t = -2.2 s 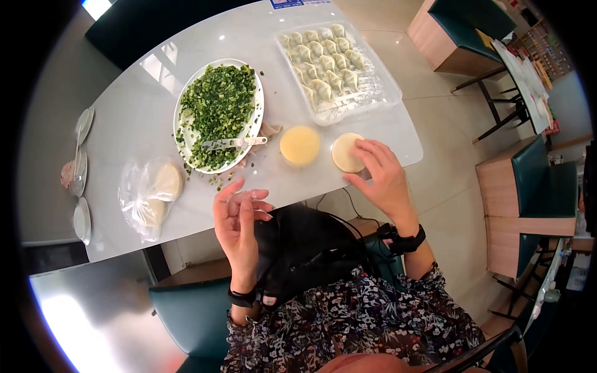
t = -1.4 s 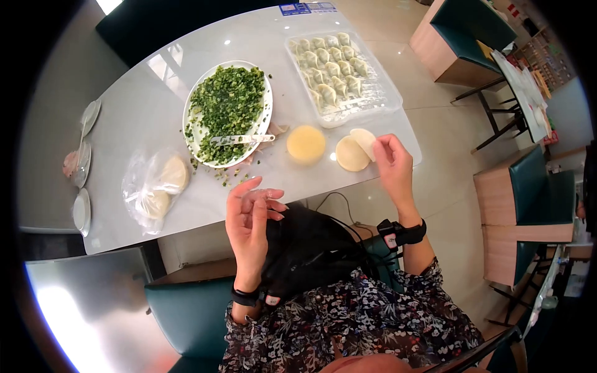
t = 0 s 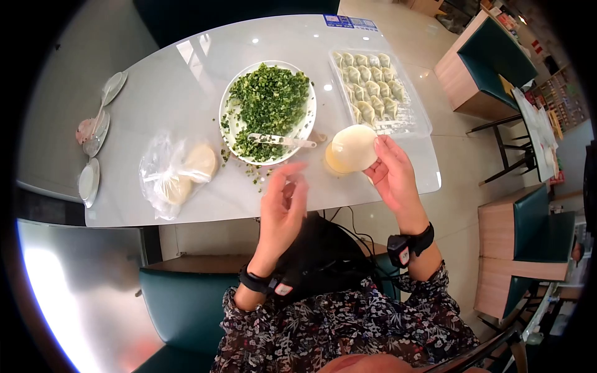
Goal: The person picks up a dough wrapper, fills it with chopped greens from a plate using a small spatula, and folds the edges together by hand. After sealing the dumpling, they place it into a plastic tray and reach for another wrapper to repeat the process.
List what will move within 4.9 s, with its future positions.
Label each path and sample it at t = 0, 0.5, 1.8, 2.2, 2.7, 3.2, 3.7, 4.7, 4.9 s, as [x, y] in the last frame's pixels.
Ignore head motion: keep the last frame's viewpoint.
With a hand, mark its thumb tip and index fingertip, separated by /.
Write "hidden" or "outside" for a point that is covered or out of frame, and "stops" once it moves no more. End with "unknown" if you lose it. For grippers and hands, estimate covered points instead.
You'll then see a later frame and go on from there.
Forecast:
round dough wrapper (dumpling): [354, 147] [349, 152] [218, 197] [217, 193] [217, 191] [220, 177] [231, 166] [225, 164] [224, 165]
small metal spatula: [282, 141] [282, 141] [283, 133] hidden hidden hidden [252, 152] [245, 164] [244, 165]
left hand: [299, 183]/[300, 164] [325, 151]/[323, 149] [196, 203]/[207, 186] [194, 197]/[208, 179] [193, 195]/[208, 175] [204, 183]/[216, 163] [222, 165]/[222, 145] [211, 163]/[217, 139] [210, 164]/[217, 141]
right hand: [378, 136]/[365, 135] [367, 149]/[357, 151] [286, 129]/[289, 128] [278, 70]/[279, 70] [280, 126]/[271, 123] [272, 135]/[272, 135] [269, 157]/[268, 155] [260, 165]/[258, 162] [270, 179]/[258, 172]

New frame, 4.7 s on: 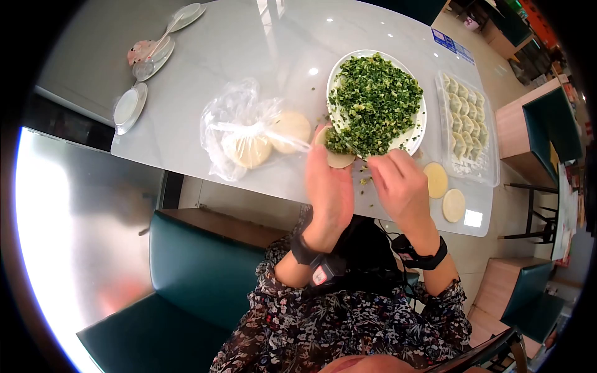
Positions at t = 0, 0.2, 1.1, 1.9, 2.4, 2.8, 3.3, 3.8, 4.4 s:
round dough wrapper (dumpling): [336, 147] [335, 149] [338, 152] [334, 153] [326, 154] [339, 165] [356, 173] [360, 172] [365, 179]
small metal spatula: [358, 157] [355, 156] [376, 163] [360, 157] [365, 155] [358, 168] [378, 165] [382, 171] [383, 171]
left hand: [322, 141]/[334, 118] [321, 142]/[333, 119] [321, 148]/[333, 124] [314, 149]/[328, 127] [306, 151]/[321, 130] [316, 155]/[335, 137] [337, 162]/[360, 144] [340, 162]/[366, 146] [344, 164]/[371, 151]
right hand: [377, 165]/[378, 162] [380, 182]/[375, 172] [386, 174]/[387, 170] [381, 177]/[374, 163] [386, 171]/[380, 158] [387, 183]/[379, 179] [403, 165]/[402, 164] [411, 170]/[409, 168] [411, 169]/[408, 167]

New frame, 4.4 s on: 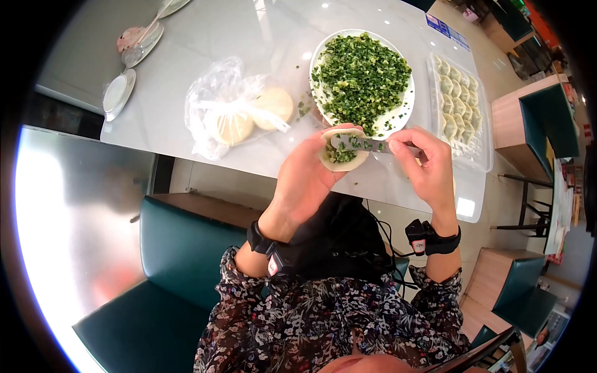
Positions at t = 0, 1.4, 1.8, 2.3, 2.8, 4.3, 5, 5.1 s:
round dough wrapper (dumpling): [343, 150] [368, 160] [380, 174] [387, 177] [390, 180] [389, 179] [392, 184] [393, 186]
small metal spatula: [365, 145] [381, 121] stops
left hand: [321, 133]/[351, 122] [352, 142]/[378, 132] [385, 183]/[393, 153] [390, 185]/[397, 156] [390, 186]/[396, 158] [398, 191]/[403, 157] [391, 192]/[403, 169] [391, 192]/[404, 168]
right hand: [393, 141]/[391, 139] [386, 169]/[388, 164] [393, 175]/[404, 169] [406, 181]/[413, 171] [410, 179]/[419, 169] [405, 181]/[411, 176] stops

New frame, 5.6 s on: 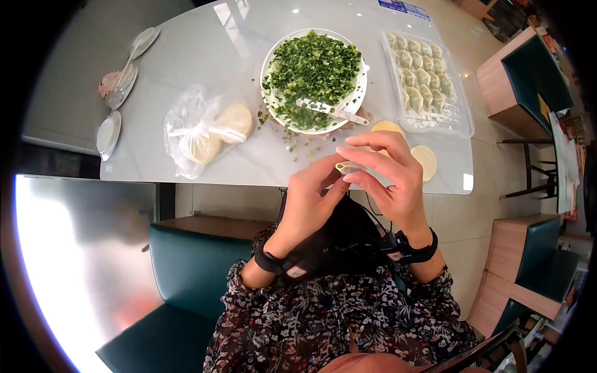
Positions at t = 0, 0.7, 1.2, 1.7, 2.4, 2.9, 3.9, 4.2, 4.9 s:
round dough wrapper (dumpling): [348, 169] [349, 164] [341, 155] [343, 165] [353, 159] [363, 171] [360, 183] [359, 178] [395, 156]
left hand: [345, 178]/[347, 153] [356, 171]/[358, 148] [343, 157]/[341, 135] [361, 169]/[352, 115] [336, 137]/[369, 150] [352, 155]/[374, 153] [357, 172]/[361, 167] [341, 158]/[355, 155] [384, 130]/[412, 145]
right hand: [350, 168]/[347, 149] [373, 151]/[372, 124] [371, 153]/[374, 145] [365, 156]/[366, 149] [370, 150]/[354, 132] [362, 148]/[332, 151] [369, 157]/[336, 153] [367, 152]/[342, 153] [453, 157]/[447, 135]

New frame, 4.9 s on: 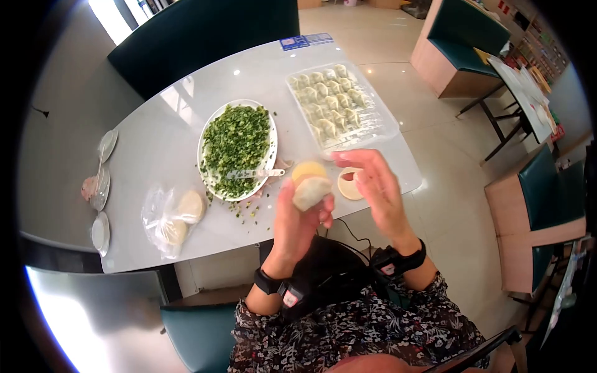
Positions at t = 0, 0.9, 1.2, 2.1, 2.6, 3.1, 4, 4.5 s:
round dough wrapper (dumpling): [312, 192] [350, 186] [374, 118] [357, 107] stops
left hand: [287, 176]/[320, 177] [348, 205]/[340, 159] [323, 209]/[318, 171] [287, 214]/[286, 196] [277, 229]/[275, 213] [278, 228]/[277, 211] [283, 224]/[282, 208] [296, 215]/[286, 193]
right hand: [357, 171]/[344, 153] [355, 186]/[354, 181] [387, 111]/[389, 114] [371, 177]/[373, 165] [361, 180]/[365, 164] [365, 175]/[369, 163] [356, 152]/[355, 139] [354, 195]/[357, 172]

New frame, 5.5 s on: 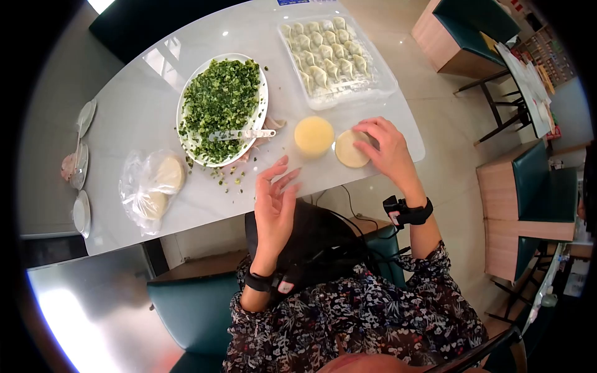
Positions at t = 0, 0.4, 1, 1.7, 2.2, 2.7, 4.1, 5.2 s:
small metal spatula: [243, 134] [243, 134] [243, 134] [243, 134] [243, 134] [243, 134] [243, 134] [223, 141]
round dough wrapper: [353, 148] [353, 148] [364, 155] [311, 137] [312, 136] [344, 95] [255, 196] [192, 167]
left hand: [291, 184]/[284, 163] [294, 189]/[287, 166] [285, 187]/[280, 168] [272, 189]/[267, 171] unknown
right hand: [359, 140]/[359, 127] [357, 131]/[361, 127] [379, 144]/[380, 143] [322, 154]/[312, 128] [315, 160]/[311, 129] [346, 101]/[340, 87] [243, 163]/[236, 145] [225, 145]/[225, 142]

